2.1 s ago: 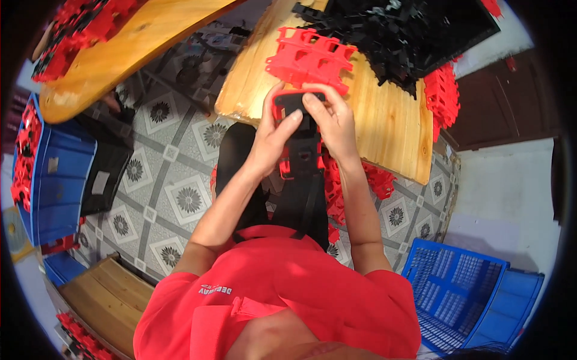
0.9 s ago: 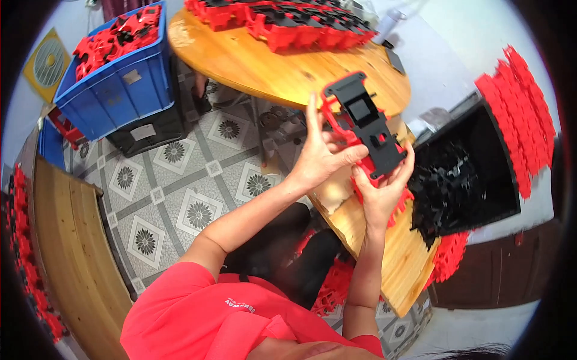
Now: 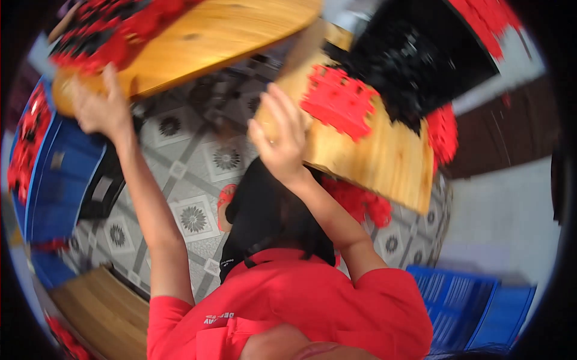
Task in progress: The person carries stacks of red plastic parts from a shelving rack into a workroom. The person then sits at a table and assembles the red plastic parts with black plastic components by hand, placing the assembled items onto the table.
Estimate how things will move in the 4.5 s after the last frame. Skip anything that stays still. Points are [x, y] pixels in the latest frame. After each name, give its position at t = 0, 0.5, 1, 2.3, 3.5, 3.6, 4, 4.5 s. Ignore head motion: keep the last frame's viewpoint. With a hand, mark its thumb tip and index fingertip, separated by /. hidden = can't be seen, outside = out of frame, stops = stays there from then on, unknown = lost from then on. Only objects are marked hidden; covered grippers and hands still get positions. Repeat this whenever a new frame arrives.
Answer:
red plastic shell: [358, 108] [372, 128] [350, 176] [318, 168] [341, 178] [353, 135] [339, 94] outside
black plastic base plate: hidden hidden hidden [359, 166] [354, 165] [357, 138] [349, 72] outside
red plastic shell: [337, 102] [353, 101] [347, 99] stops
left hand: [112, 64]/[79, 75] [355, 128]/[360, 114] [351, 181]/[327, 150] [316, 176]/[285, 138] [342, 133]/[343, 124] [344, 107]/[353, 100] [310, 76]/[286, 57] [236, 193]/[215, 179]
right hand: [252, 125]/[269, 95] [376, 150]/[376, 144] [413, 121]/[422, 114] [366, 184]/[374, 178] [370, 142]/[369, 128] [400, 156]/[397, 122] [377, 96]/[381, 79] outside

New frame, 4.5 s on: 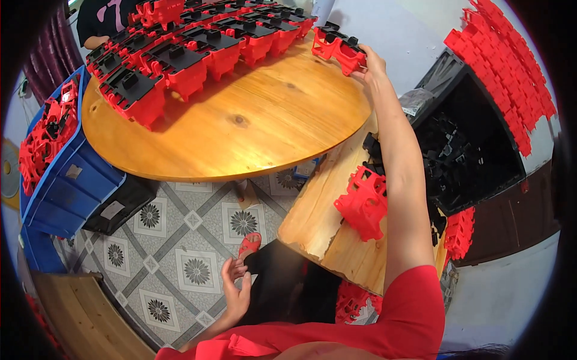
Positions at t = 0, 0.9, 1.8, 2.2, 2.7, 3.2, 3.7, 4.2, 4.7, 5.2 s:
red plastic shell: [339, 56] hidden hidden hidden hidden hidden hidden hidden [372, 72] hidden
black plastic base plate: [341, 39] hidden hidden hidden hidden hidden hidden hidden [377, 59] hidden
red plastic shell: [370, 205] [384, 212] [338, 270] [308, 272] [329, 268] [340, 280] [336, 289] [345, 260] [351, 124] hidden
black plastic base plate: hidden [433, 225] [430, 231] [385, 262] [377, 267] [374, 283] [359, 288] [358, 270] [365, 109] hidden
red plastic shell: [354, 200] [369, 193] [362, 196] stops
left hand: [248, 275]/[230, 258] [370, 212]/[370, 202] [340, 295]/[337, 249] [303, 285]/[303, 251] [323, 281]/[321, 249] [347, 288]/[341, 249] [351, 287]/[333, 242] [347, 243]/[351, 231] [350, 146]/[298, 86] [349, 78]/[353, 52]
right hand: [359, 43]/[358, 49] [377, 242]/[380, 237] [449, 234]/[449, 231] [367, 274]/[372, 269] [385, 266]/[387, 259] [366, 294]/[381, 292] [354, 297]/[369, 291] [385, 261]/[389, 230] [386, 138]/[378, 129] [419, 137]/[413, 131]

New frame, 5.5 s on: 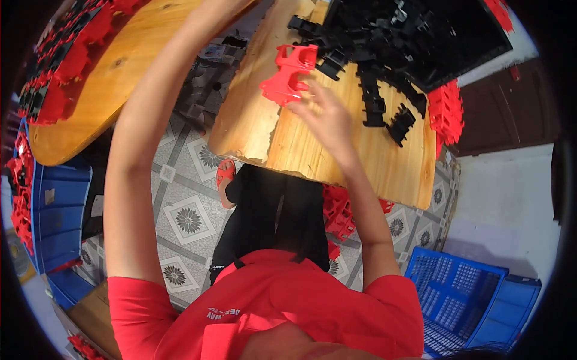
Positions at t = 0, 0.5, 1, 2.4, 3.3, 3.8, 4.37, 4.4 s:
red plastic shell: [289, 75] [286, 119] [267, 151] [277, 176] [289, 156] [292, 72] hidden hidden
black plastic base plate: [371, 99] [375, 97] [354, 120] [299, 167] [298, 153] [297, 68] hidden hidden
left hand: outside [283, 114]/[261, 95] [256, 151]/[243, 121] [285, 184]/[253, 125] [275, 118]/[271, 101] [290, 49]/[246, 15] outside outside
right hand: [299, 99]/[308, 86] [371, 101]/[383, 89] [362, 136]/[365, 131] [298, 200]/[313, 191] [308, 120]/[297, 92] [332, 126]/[329, 85] [370, 168]/[375, 155] [376, 165]/[385, 154]

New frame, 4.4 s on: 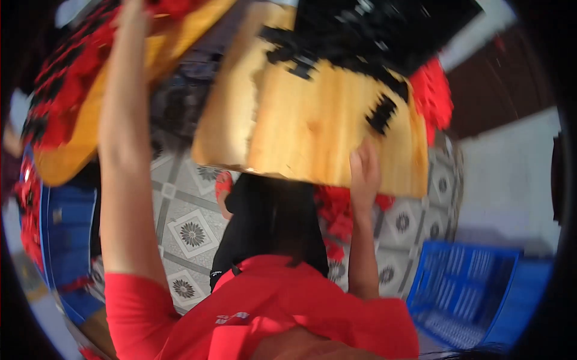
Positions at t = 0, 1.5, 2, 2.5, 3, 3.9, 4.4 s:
red plastic shell: hidden [419, 92] [406, 106] [343, 146] [314, 47] [243, 163] [236, 170]
red plastic shell: hidden [430, 99] [420, 117] [367, 156] [360, 187] stops
red plastic shell: hidden [439, 108] [427, 126] [380, 152] [382, 124] [380, 145] [380, 145]
black plastic base plate: [381, 113] [381, 113] [381, 113] [381, 113] [381, 113] [321, 100] [347, 114]
black plastic base plate: hidden [315, 92] [311, 99] [297, 92] stops
left hand: outside [325, 139]/[321, 106] [322, 139]/[315, 105] [355, 118]/[339, 91] [305, 86]/[294, 78] [219, 176]/[221, 150] [206, 178]/[205, 156]
right hand: [353, 155]/[362, 144] [446, 75]/[463, 80] [433, 111]/[443, 111] [377, 146]/[396, 123] [396, 136]/[413, 119] [322, 103]/[335, 86] [362, 107]/[359, 96]

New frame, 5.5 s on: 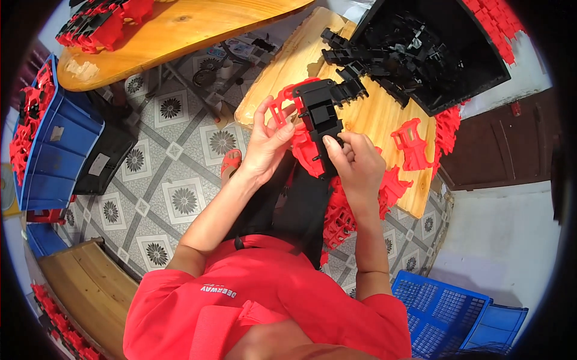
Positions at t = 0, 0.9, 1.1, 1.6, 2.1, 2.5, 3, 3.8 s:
red plastic shell: [300, 130] [296, 147] [296, 147] [292, 142] [300, 152] [295, 100] outside outside
black plastic base plate: [323, 121] [309, 129] [310, 131] [312, 134] [313, 146] [305, 96] outside outside
left hand: [292, 125]/[273, 97] [289, 131]/[277, 97] [285, 133]/[281, 97] [278, 127]/[281, 93] [307, 122]/[300, 100] [320, 121]/[265, 55] outside outside
right hand: [326, 142]/[342, 137] [316, 153]/[331, 146] [311, 156]/[327, 153] [312, 158]/[329, 155] [316, 114]/[315, 98] [318, 131]/[324, 96] [321, 58]/[338, 31] outside

